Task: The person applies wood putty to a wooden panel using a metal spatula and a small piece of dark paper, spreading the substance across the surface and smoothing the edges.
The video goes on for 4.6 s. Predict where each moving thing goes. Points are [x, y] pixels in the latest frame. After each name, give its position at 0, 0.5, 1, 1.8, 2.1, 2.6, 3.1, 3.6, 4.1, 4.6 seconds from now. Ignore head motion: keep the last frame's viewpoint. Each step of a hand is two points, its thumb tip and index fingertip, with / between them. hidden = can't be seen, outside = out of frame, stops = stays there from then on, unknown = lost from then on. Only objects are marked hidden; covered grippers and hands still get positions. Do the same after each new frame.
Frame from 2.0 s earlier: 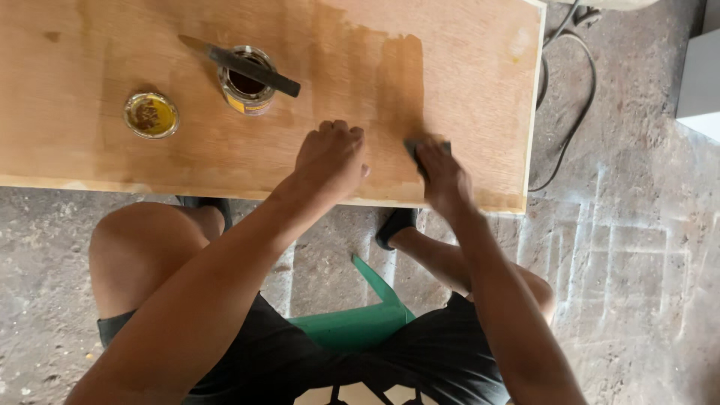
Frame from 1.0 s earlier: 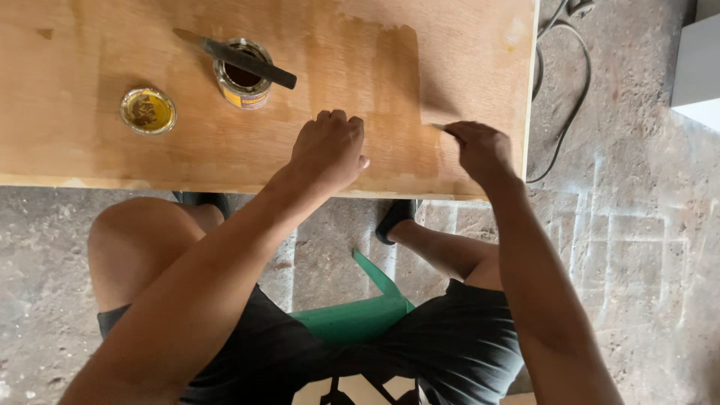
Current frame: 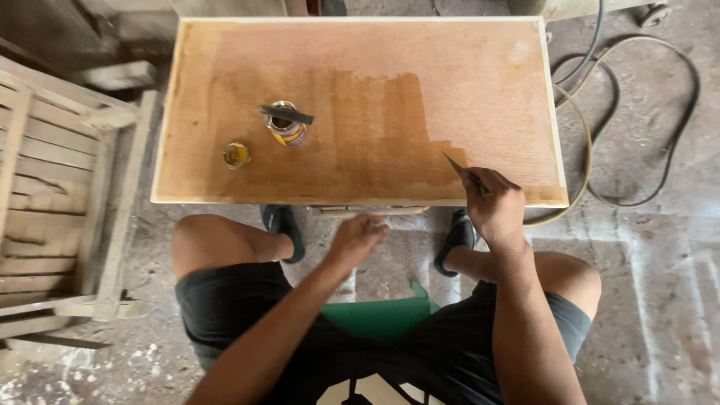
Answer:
wooden panel: [360, 110] [360, 110] [360, 125] [367, 118] [356, 109] [350, 101] [359, 125] [358, 121] [348, 112] [332, 86]
dark square scraper sheet: [465, 173] [485, 191] [451, 182] [481, 186] [478, 187] [466, 178] [524, 179] [514, 202] [479, 220] [424, 235]
left hand: [385, 228]/[381, 224] [343, 209]/[347, 211] [344, 187]/[350, 188] [321, 191]/[348, 191] [309, 179]/[322, 177] [305, 172]/[308, 169] [306, 174]/[311, 175] [361, 185]/[367, 194] [332, 180]/[330, 184] [290, 158]/[286, 159]
right hand: [467, 176]/[469, 170] [484, 192]/[483, 183] [451, 184]/[452, 181] [482, 190]/[484, 183] [480, 193]/[480, 185] [466, 182]/[468, 175] [529, 178]/[534, 174] [525, 192]/[530, 196] [490, 212]/[492, 216] [422, 218]/[417, 223]

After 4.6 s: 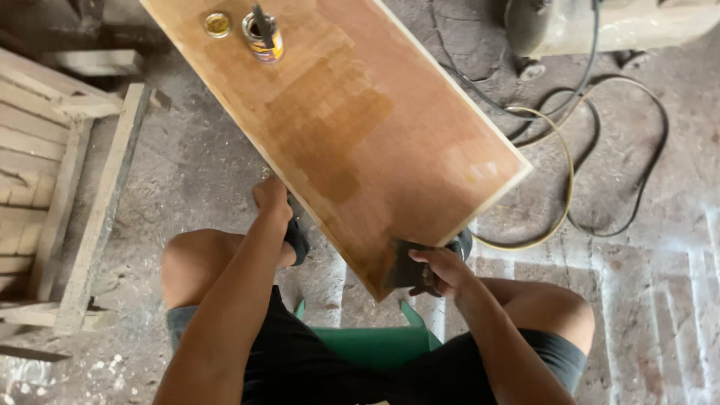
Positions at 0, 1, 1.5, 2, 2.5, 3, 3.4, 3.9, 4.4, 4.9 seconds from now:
wooden panel: [332, 107] [379, 143] stops
dark square scraper sheet: [412, 266] [426, 149] [403, 183] [387, 187] [330, 127] [236, 106] [247, 112] [263, 110] [289, 115] [292, 115]
yellow putty can: [263, 37] [263, 37] [263, 37] [263, 37] [263, 37] [293, 77] [306, 143] [323, 135] stops
narrow metal spatula: [262, 24] [262, 24] [262, 24] [262, 24] [262, 24] [262, 24] [262, 24] [340, 125] [329, 121] [332, 132]
left hand: [279, 174]/[275, 174] [344, 128]/[329, 119] [342, 126]/[327, 122] [338, 136]/[324, 135] [320, 145]/[320, 135] [233, 116]/[232, 123] [242, 125]/[239, 134] [255, 122]/[259, 129] [285, 125]/[284, 130] [289, 128]/[287, 130]
right hand: [411, 248]/[406, 252] [430, 155]/[428, 141] [411, 184]/[406, 170] [402, 176]/[397, 173] [331, 137]/[330, 130] [300, 69]/[304, 60] [318, 155]/[311, 120] [346, 124]/[353, 117] [343, 114]/[343, 116] [341, 130]/[343, 130]

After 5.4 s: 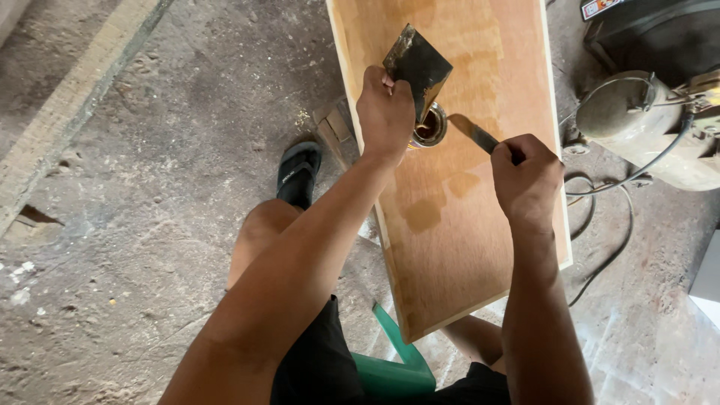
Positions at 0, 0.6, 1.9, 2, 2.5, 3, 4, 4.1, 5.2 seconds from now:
wooden panel: [456, 152] [456, 152] [456, 152] [456, 152] [456, 152] [456, 152] [425, 158] [426, 163] [428, 178]
dark square scraper sheet: [419, 68] [440, 80] [525, 273] [545, 287] [540, 311] [518, 320] [444, 251] [474, 234] [438, 207]
narrow metal spatula: [478, 136] [456, 127] [422, 129] stops
green plastic stool: [394, 371] [394, 371] [394, 371] [394, 371] outside [365, 400] [349, 388] stops
left hand: [397, 83]/[391, 86] [413, 93]/[414, 92] [508, 258]/[506, 255] [451, 318]/[445, 308] outside/[363, 380] outside/[404, 378] [390, 196]/[363, 202] stops
right hand: [504, 146]/[503, 148] [453, 156]/[463, 135] [534, 275]/[533, 264] [553, 287]/[552, 277] [552, 314]/[548, 305] [531, 319]/[524, 321] [455, 255]/[452, 243] [475, 236]/[469, 226] [440, 216]/[436, 211]

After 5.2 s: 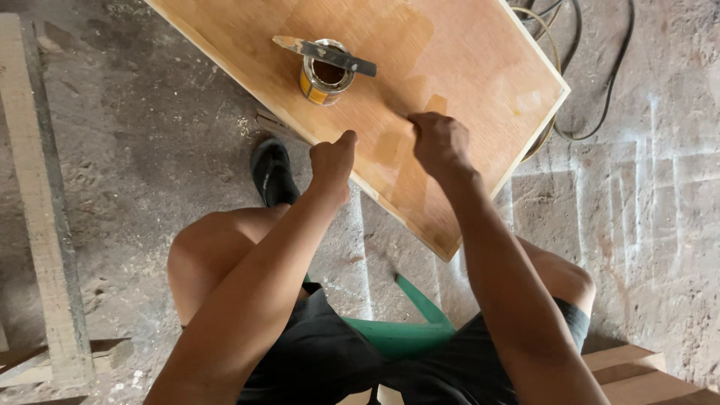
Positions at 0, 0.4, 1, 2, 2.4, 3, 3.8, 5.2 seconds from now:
dark square scraper sheet: [409, 117] [389, 213] [394, 210] [388, 169] [411, 168] [466, 90] [431, 132] [426, 80]
left hand: [355, 136]/[332, 154] [354, 130]/[340, 153] [360, 130]/[333, 154] [363, 136]/[334, 159] [365, 139]/[333, 162] [362, 147]/[327, 168] [361, 147]/[324, 167] [359, 143]/[314, 166]
right hand: [415, 125]/[410, 121] [403, 210]/[383, 203] [409, 195]/[402, 189] [419, 151]/[406, 144] [443, 139]/[440, 137] [469, 85]/[464, 83] [471, 98]/[466, 95] [431, 86]/[431, 88]

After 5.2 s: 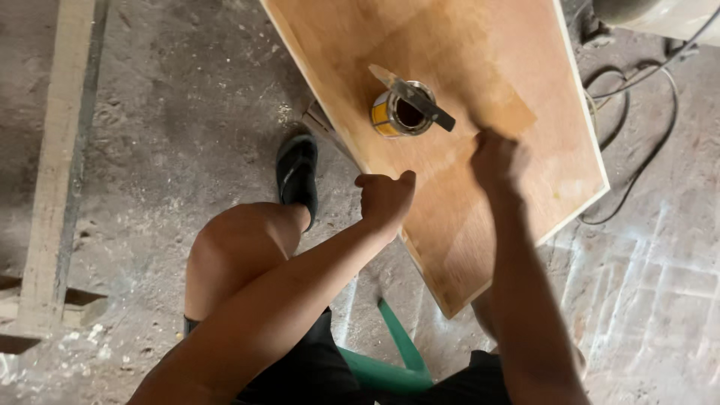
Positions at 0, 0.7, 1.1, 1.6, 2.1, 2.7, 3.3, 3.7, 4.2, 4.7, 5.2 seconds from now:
wooden panel: [444, 124] [442, 126] [445, 126] [442, 118] [449, 120] [448, 132] [488, 174] stops
dark square scraper sheet: [478, 133] [459, 172] [499, 120] [494, 131] [531, 86] [477, 310] [501, 332] [512, 348] [477, 324] [432, 219] [439, 246]
left hand: [408, 181]/[354, 189] [406, 178]/[363, 189] [412, 170]/[361, 183] [407, 160]/[360, 187] [416, 161]/[366, 190] [398, 159]/[373, 179] [344, 195]/[332, 222] outside/[248, 370] [471, 321]/[469, 255] [474, 137]/[469, 110] [484, 143]/[483, 110]
right hand: [482, 140]/[481, 141] [471, 194]/[454, 178] [498, 130]/[494, 121] [466, 192]/[460, 187] [537, 98]/[536, 92] [473, 308]/[471, 299] [498, 330]/[503, 323] [507, 342]/[515, 335] [480, 326]/[478, 316] [421, 236]/[410, 217] [446, 216]/[433, 206]

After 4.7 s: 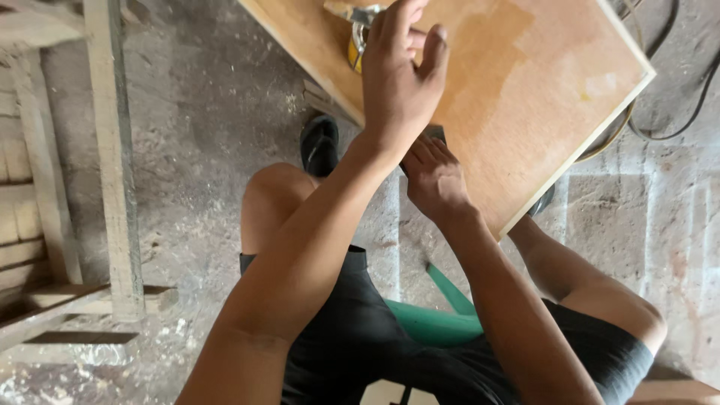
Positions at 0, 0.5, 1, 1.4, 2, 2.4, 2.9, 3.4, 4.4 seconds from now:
dark square scraper sheet: [428, 141] [440, 169] [452, 196] [461, 217] [462, 194] [504, 122] [460, 211] [445, 187] [490, 151]
left hand: [440, 28]/outside [449, 29]/outside [457, 30]/[447, 3] [457, 33]/[452, 17] [465, 48]/[459, 39] [470, 57]/[467, 53] [469, 56]/[464, 44] [484, 69]/[478, 59] [485, 67]/[478, 59]
right hand: [419, 162]/[404, 143] [445, 137]/[430, 130] [498, 153]/[482, 143] [485, 218]/[473, 208] [468, 210]/[458, 191] [509, 136]/[502, 124] [486, 192]/[483, 172] [458, 198]/[447, 179] [486, 170]/[487, 147]

